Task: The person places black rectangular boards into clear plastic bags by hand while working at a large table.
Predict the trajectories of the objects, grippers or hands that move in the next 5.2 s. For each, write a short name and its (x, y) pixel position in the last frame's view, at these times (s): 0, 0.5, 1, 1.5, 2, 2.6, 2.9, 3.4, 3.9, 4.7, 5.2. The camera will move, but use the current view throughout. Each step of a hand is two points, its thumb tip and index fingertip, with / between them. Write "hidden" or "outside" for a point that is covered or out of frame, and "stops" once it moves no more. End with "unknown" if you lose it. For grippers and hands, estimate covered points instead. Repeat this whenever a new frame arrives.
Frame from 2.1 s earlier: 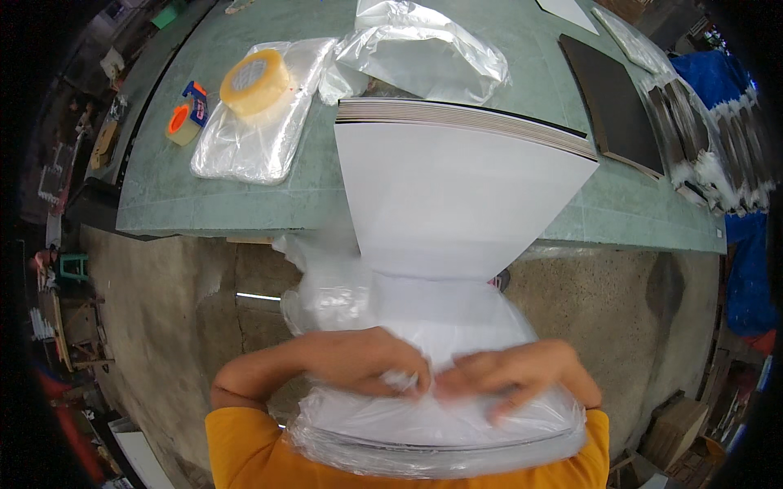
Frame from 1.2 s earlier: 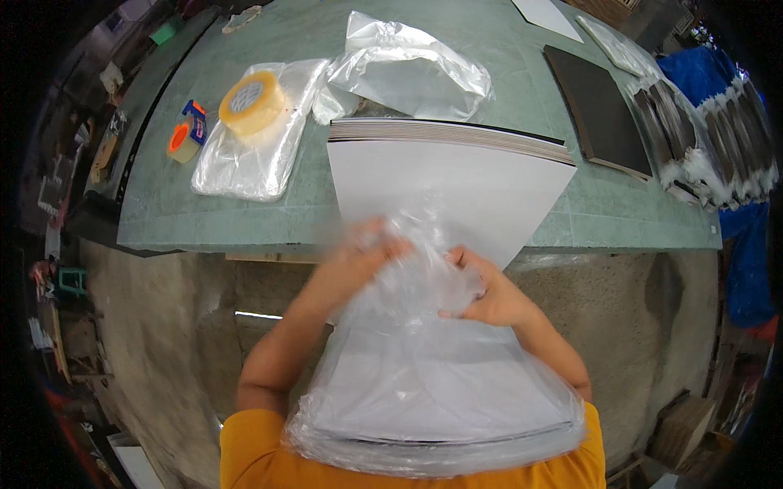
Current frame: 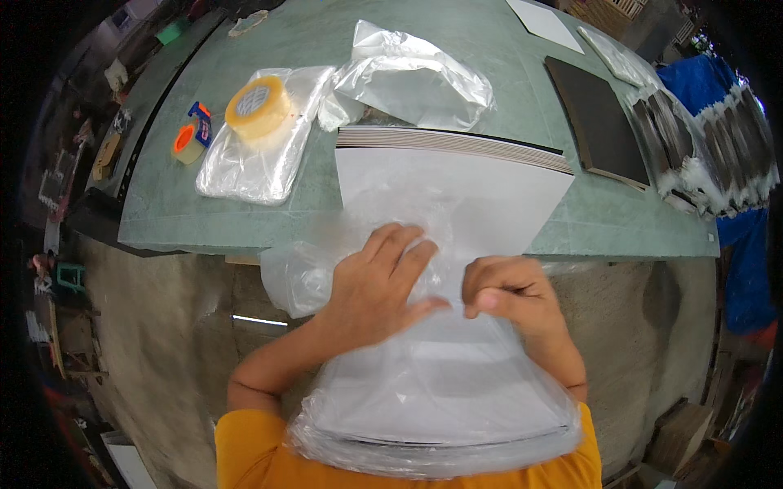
clear plastic bag: (367, 257) (447, 260) (456, 258) (418, 300) (445, 316) (433, 288) (411, 210) (445, 265) (452, 290) (447, 387) (447, 387)
black and white board: (453, 208) (453, 208) (453, 208) (453, 208) (453, 208) (453, 208) (453, 208) (444, 278) (452, 295) (447, 389) (447, 389)
clear plastic bag: hidden hidden hidden hidden hidden hidden hidden hidden hidden (481, 250) (422, 302)
left hand: (416, 275)/(409, 244) (417, 278)/(417, 273) (410, 199)/(422, 214) (416, 295)/(408, 304) (385, 350)/(374, 345) (361, 317)/(350, 304) (310, 191)/(305, 180) (314, 257)/(333, 212) (348, 285)/(351, 276) (489, 273)/(484, 205) (438, 259)/(448, 238)
right hand: (485, 297)/(479, 308) (494, 257)/(476, 235) (511, 233)/(499, 232) (467, 364)/(464, 368) (506, 366)/(487, 339) (527, 304)/(521, 291) (575, 222)/(573, 198) (589, 281)/(583, 262) (498, 302)/(498, 294) (447, 293)/(439, 268) (474, 272)/(472, 262)

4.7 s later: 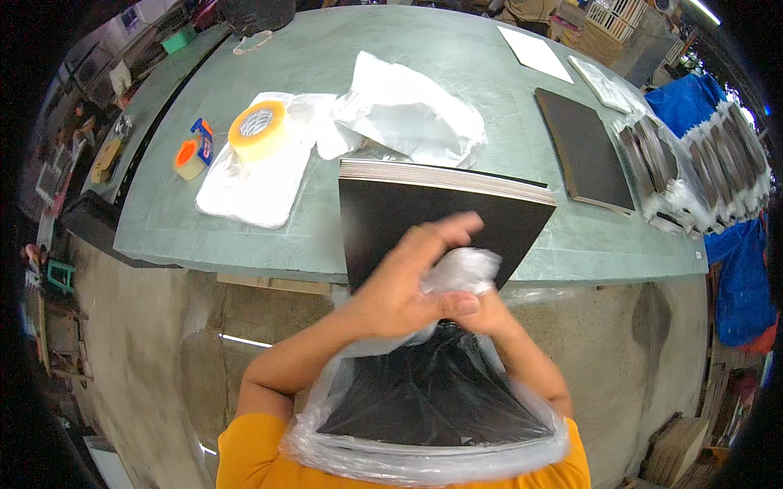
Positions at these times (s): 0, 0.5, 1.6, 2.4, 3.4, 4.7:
clear plastic bag: (462, 275) (411, 324) (427, 295) (345, 291) (412, 322) (431, 331)
black and white board: (440, 226) (440, 226) (440, 226) (440, 226) (440, 226) (431, 336)
left hand: (469, 296)/(465, 235) (423, 284)/(432, 265) (263, 252)/(265, 248) (437, 351)/(428, 322) (343, 330)/(344, 326) (341, 323)/(343, 318)
right hand: (432, 315)/(424, 293) (457, 296)/(455, 287) (533, 280)/(527, 286) (490, 308)/(486, 291) (497, 339)/(492, 321) (476, 337)/(475, 332)

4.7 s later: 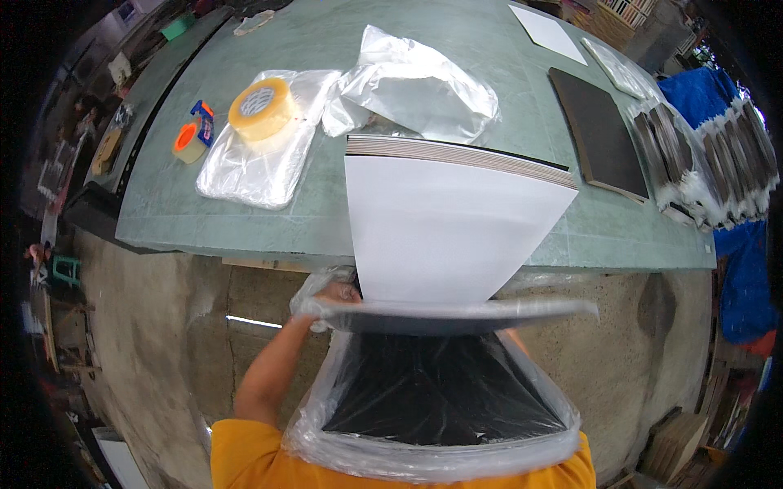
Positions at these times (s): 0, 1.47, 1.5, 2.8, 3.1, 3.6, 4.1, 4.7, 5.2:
clear plastic bag: (440, 315) (454, 400) stops
black and white board: (440, 320) (453, 402) stops
clear plastic bag: hidden (434, 254) (433, 247) (407, 261) (416, 258) (425, 255) (385, 311) (428, 326) (427, 286)
left hand: (348, 305)/(350, 300) (440, 266)/(435, 224) (439, 268)/(432, 224) (414, 225)/(407, 220) (445, 284)/(433, 283) (447, 329)/(450, 309) (409, 264)/(412, 269) (371, 303)/(371, 303) (366, 345)/(353, 327)
right hand: (486, 322)/(485, 316) (478, 268)/(463, 228) (482, 267)/(465, 226) (455, 290)/(456, 267) (471, 276)/(468, 285) (536, 293)/(529, 278) (452, 351)/(444, 347) (561, 393)/(529, 393) (533, 299)/(529, 278)

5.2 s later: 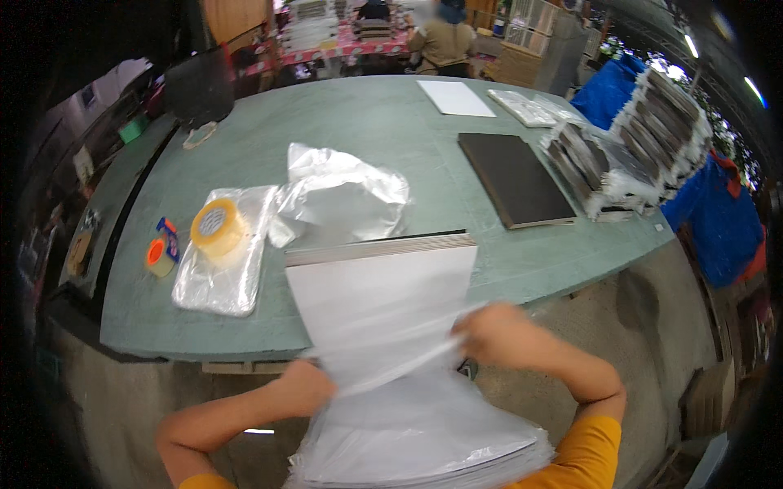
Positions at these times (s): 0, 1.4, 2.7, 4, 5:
clear plastic bag: (391, 361) (401, 339) (416, 436) stops
black and white board: (382, 306) (401, 341) (416, 436) stops
clear plastic bag: hidden hidden (370, 197) (366, 347) (363, 325)
left hand: (341, 413)/(328, 400) (301, 354)/(309, 355) (358, 184)/(357, 180) (339, 312)/(344, 323) (406, 356)/(395, 360)
right hand: (472, 345)/(465, 330) (494, 326)/(479, 325) (437, 407)/(420, 405) (401, 377)/(387, 352) (415, 335)/(414, 343)

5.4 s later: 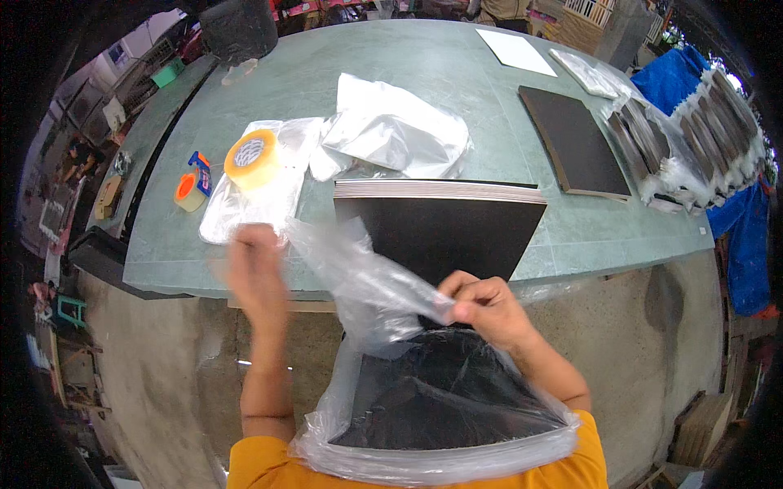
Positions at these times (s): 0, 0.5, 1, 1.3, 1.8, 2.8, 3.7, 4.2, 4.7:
clear plastic bag: (367, 287) (431, 314) (454, 332) (435, 310) (428, 239) (439, 350) (433, 394) (441, 394) (434, 382)
black and white board: (438, 242) (438, 242) (438, 242) (438, 242) (427, 270) (439, 353) (431, 396) (440, 395) (435, 383)
left hand: (310, 252)/(303, 246) (405, 278)/(412, 277) (393, 377)/(378, 372) (362, 369)/(346, 358) (309, 244)/(342, 198) (344, 343)/(354, 336) (361, 333)/(353, 328) (377, 360)/(386, 351) (390, 151)/(395, 140)
right hand: (462, 308)/(459, 314) (455, 292)/(443, 309) (487, 342)/(485, 319) (540, 278)/(539, 263) (555, 249)/(540, 209) (487, 332)/(483, 330) (462, 346)/(457, 338) (446, 359)/(435, 349) (441, 347)/(436, 341)

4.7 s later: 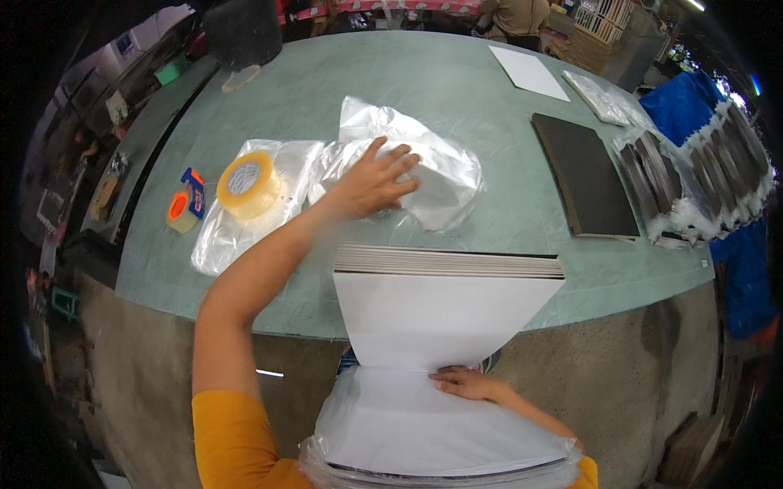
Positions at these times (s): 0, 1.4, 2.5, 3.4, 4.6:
bunch of clear plastic bags: (410, 165) (412, 131) (408, 360) (362, 339) (379, 352)
left hand: (397, 190)/(404, 180) (377, 98)/(356, 84) (370, 306)/(360, 298) (446, 363)/(447, 306) (199, 315)/(187, 306)
right hand: (438, 387)/(433, 378) (445, 381)/(440, 372) (469, 348)/(473, 322) (444, 338)/(449, 338) (545, 333)/(541, 338)

